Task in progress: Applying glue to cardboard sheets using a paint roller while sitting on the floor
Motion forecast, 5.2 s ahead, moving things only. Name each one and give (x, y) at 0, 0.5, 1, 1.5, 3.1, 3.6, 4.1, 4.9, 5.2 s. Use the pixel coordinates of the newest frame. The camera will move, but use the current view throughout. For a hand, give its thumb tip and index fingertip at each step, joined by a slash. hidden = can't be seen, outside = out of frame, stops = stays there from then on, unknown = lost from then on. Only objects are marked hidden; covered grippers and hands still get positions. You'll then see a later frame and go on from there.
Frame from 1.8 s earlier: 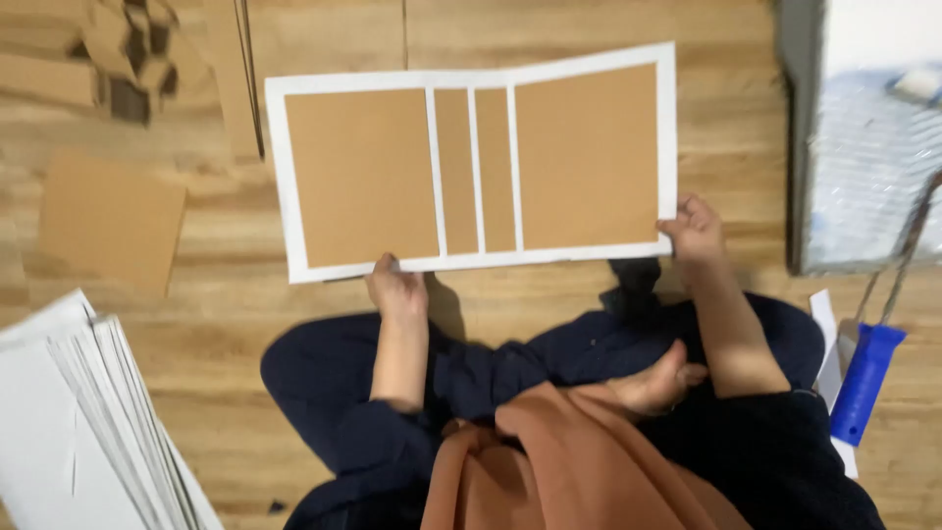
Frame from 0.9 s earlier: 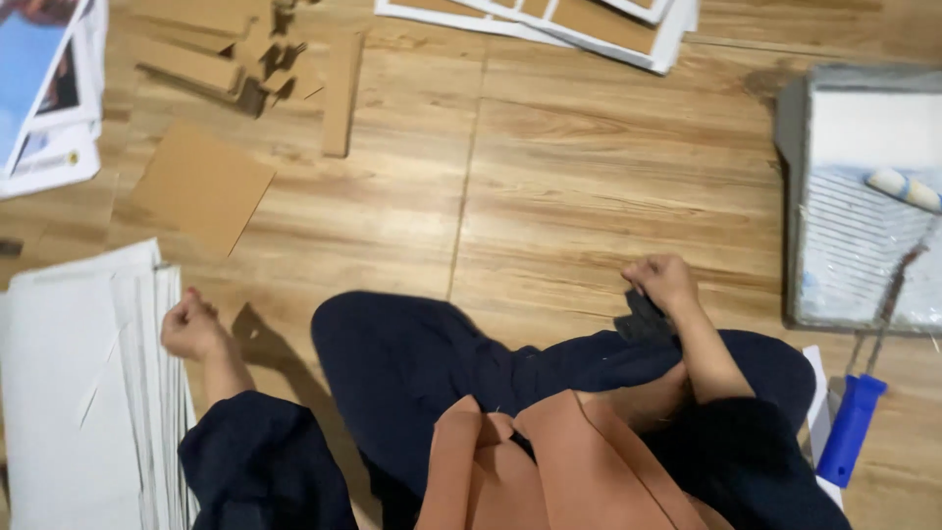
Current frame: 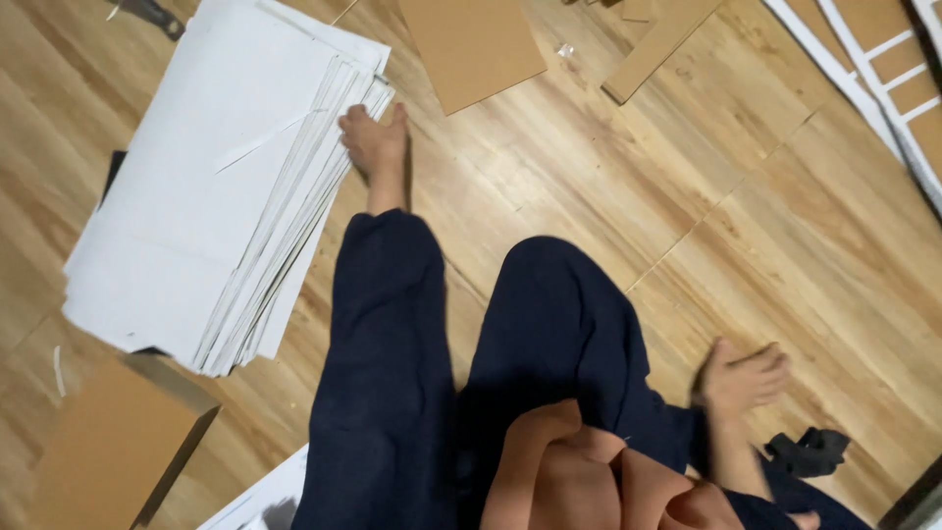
cardboard sheet with tape mark: (471, 41) (471, 41) (443, 122) (451, 218) (496, 319) outside (902, 396) (783, 329) (778, 330)
stack of cardboard sheets: (115, 442) (115, 442) (115, 442) (115, 442) outside (580, 108) (720, 281) (733, 322) (730, 321)
left hand: (399, 106)/(363, 110) (454, 98)/(417, 128) (419, 200)/(412, 188) (75, 369)/(76, 403) outside (509, 159)/(502, 139) (713, 330)/(690, 288) (706, 317)/(693, 263) (704, 323)/(690, 265)
right hand: (722, 340)/(777, 347) (722, 340)/(762, 336) (728, 306)/(726, 311) (501, 266)/(510, 241) (546, 348)/(541, 308) outside (891, 426)/outside (768, 354)/(823, 340) (767, 355)/(822, 340)

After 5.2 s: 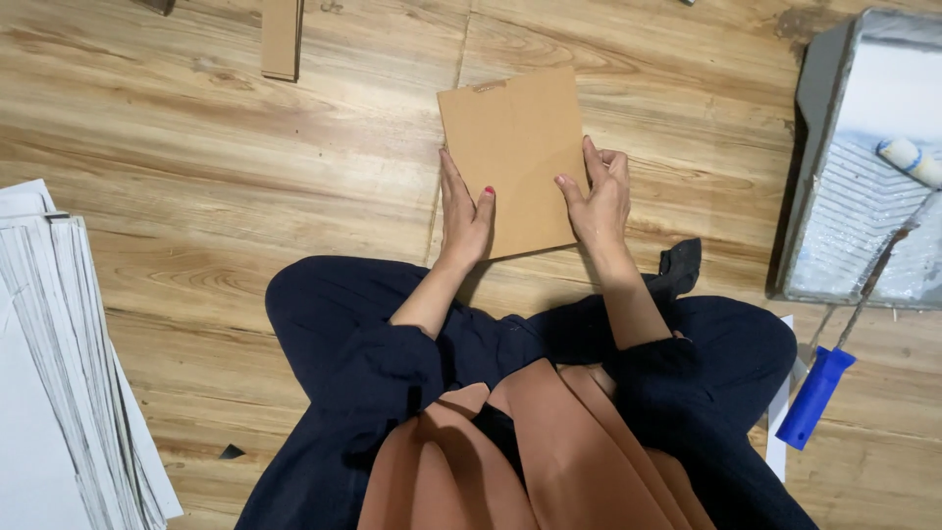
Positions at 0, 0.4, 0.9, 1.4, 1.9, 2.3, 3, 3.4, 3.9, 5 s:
cardboard sheet with tape mark: (515, 162) (519, 215) (712, 115) (696, 165) (707, 166) (727, 158) (788, 117) (678, 128) (610, 155) (586, 179)
stack of cardboard sheets: (515, 174) (518, 175) (521, 159) (523, 155) (521, 150) (539, 161) (445, 116) stops
plain cardboard sheet: hidden hidden (521, 156) (523, 152) (521, 147) (550, 154) (517, 154) (374, 71) (483, 125) (361, 101)
left hand: (489, 192)/(444, 152) (498, 198)/(446, 153) (478, 196)/(439, 166) (496, 196)/(460, 167) (510, 192)/(463, 167) (509, 193)/(485, 175) (458, 198)/(430, 193) (322, 169)/(316, 162) (429, 209)/(418, 193) (378, 195)/(362, 191)
right hand: (556, 182)/(583, 141) (567, 180)/(590, 140) (766, 123)/(790, 89) (729, 171)/(755, 150) (719, 168)/(760, 139) (714, 158)/(748, 105) (802, 130)/(845, 68) (692, 147)/(716, 100) (567, 163)/(596, 132) (544, 196)/(598, 157)

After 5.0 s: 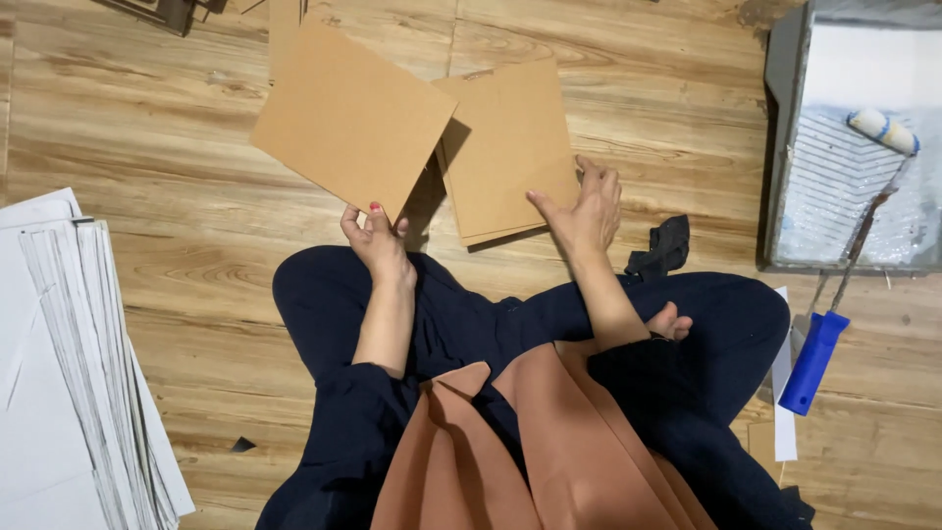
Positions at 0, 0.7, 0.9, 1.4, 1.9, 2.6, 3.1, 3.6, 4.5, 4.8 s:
plain cardboard sheet: (353, 121) (484, 145) (504, 158) (505, 160) (505, 169) (499, 164) (387, 114) (232, 218) stops
narrow cardboard strip: (286, 29) (286, 29) (286, 29) (286, 29) (286, 29) (286, 29) (286, 29) (286, 29) (274, 18) (466, 90)
left hand: (372, 207)/(357, 204) (448, 219)/(439, 206) (460, 227)/(453, 216) (465, 241)/(446, 219) (477, 240)/(454, 217) (476, 240)/(440, 199) (339, 177)/(313, 164) (221, 246)/(174, 256) (289, 86)/(289, 104) (444, 204)/(451, 208)
right hand: (528, 200)/(576, 161) (577, 180)/(585, 159) (583, 181)/(588, 173) (564, 191)/(578, 178) (555, 204)/(578, 180) (553, 195)/(574, 167) (524, 174)/(537, 132) (517, 206)/(561, 142) (507, 207)/(563, 137) (496, 168)/(497, 148)

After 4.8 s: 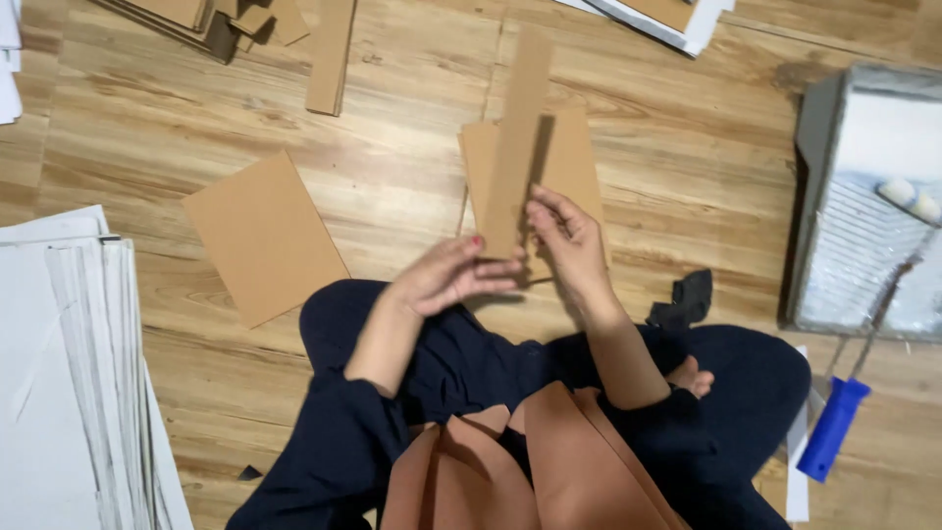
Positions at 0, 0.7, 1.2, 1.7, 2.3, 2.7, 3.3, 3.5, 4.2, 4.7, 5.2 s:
narrow cardboard strip: (517, 144) (485, 205) (484, 202) (484, 201) (482, 203) (481, 204) (481, 203) (480, 204) (479, 205) (485, 199) (485, 199)
narrow cardboard strip: (331, 53) (331, 53) (331, 53) (331, 53) (331, 53) (331, 53) (331, 53) (331, 53) (331, 53) (331, 53) (376, 68)
left hand: (479, 245)/(485, 249) (475, 235)/(464, 199) (474, 240)/(466, 199) (474, 238)/(466, 200) (476, 242)/(467, 203) (477, 245)/(468, 205) (477, 246)/(470, 210) (478, 246)/(470, 212) (477, 246)/(466, 215) (342, 117)/(305, 98) (386, 121)/(373, 123)
right hand: (532, 212)/(532, 191) (504, 241)/(508, 224) (500, 242)/(506, 217) (496, 243)/(502, 217) (497, 244)/(501, 218) (497, 245)/(499, 219) (497, 245)/(499, 219) (497, 243)/(499, 219) (497, 245)/(499, 220) (507, 233)/(514, 211) (516, 210)/(518, 196)

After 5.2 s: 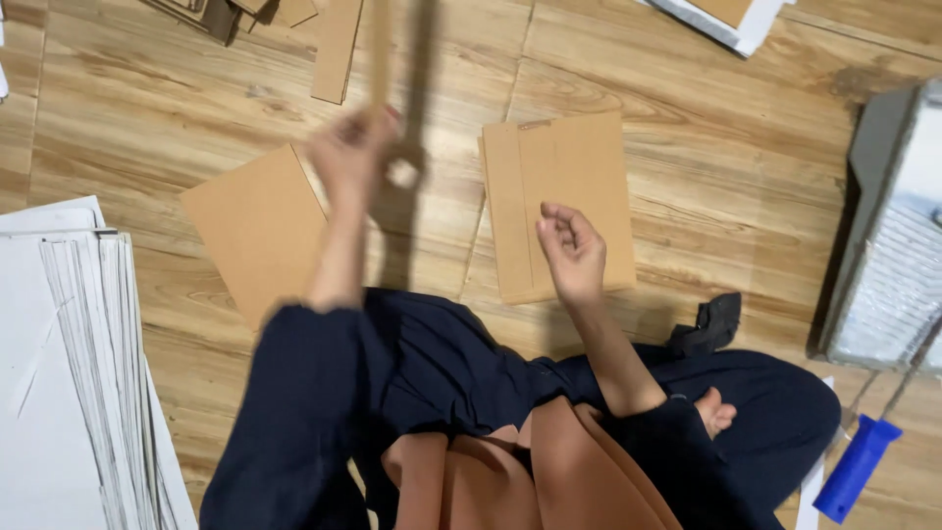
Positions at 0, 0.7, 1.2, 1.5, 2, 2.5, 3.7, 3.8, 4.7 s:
narrow cardboard strip: (381, 59) (566, 197) (545, 209) stops
narrow cardboard strip: (337, 47) (337, 47) (337, 47) (337, 47) (337, 47) (337, 47) (536, 119) (597, 149) (580, 203)
left hand: (392, 111)/(377, 111) (505, 259)/(488, 208) (518, 273)/(503, 215) (519, 274)/(505, 217) (518, 273)/(504, 216) (525, 274)/(492, 211) (486, 205)/(514, 202) (529, 242)/(555, 246) (548, 286)/(549, 229)
right hand: (541, 224)/(544, 208) (578, 235)/(586, 213) (558, 244)/(568, 219) (559, 247)/(565, 223) (559, 252)/(567, 225) (557, 250)/(572, 222) (579, 208)/(575, 189) (588, 215)/(587, 204) (599, 244)/(599, 237)

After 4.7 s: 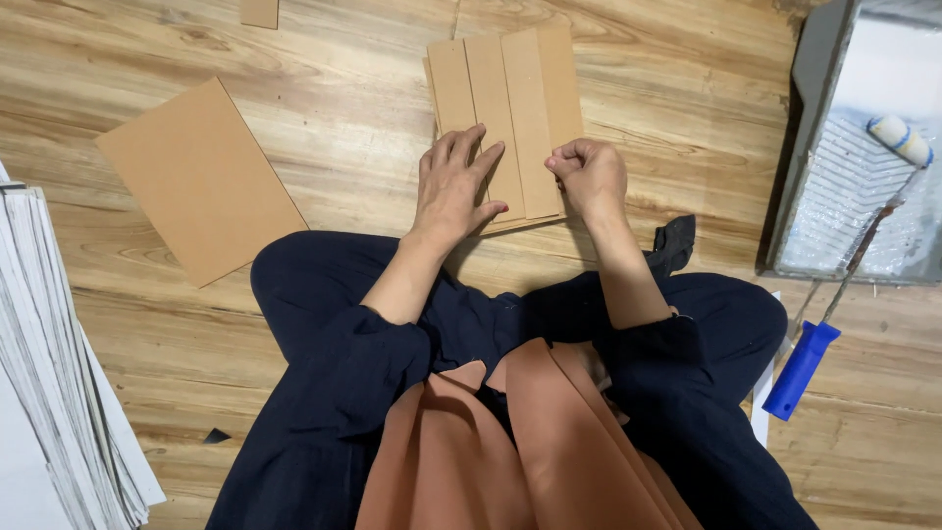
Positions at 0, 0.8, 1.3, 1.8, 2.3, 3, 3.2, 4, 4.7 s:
narrow cardboard strip: (259, 13) (259, 13) (259, 13) outside (511, 29) (575, 108) (571, 105) (569, 107) (580, 104)
paint roller with blue handle: (849, 268) (849, 268) (849, 268) (849, 268) (849, 268) (849, 268) (849, 268) (849, 268) (885, 268)
left hand: (504, 209)/(501, 149) (505, 209)/(502, 150) (483, 111)/(433, 44) (265, 15)/(262, 15) (477, 145)/(482, 140) (491, 189)/(467, 119) (491, 190)/(466, 120) (493, 195)/(465, 119) (460, 145)/(425, 106)
right hand: (553, 166)/(552, 159) (527, 210)/(554, 141) (531, 225)/(552, 144) (548, 179)/(561, 141) (548, 119)/(551, 100) (591, 154)/(599, 140) (589, 155)/(595, 140) (586, 158)/(592, 137) (795, 345)/(852, 330)

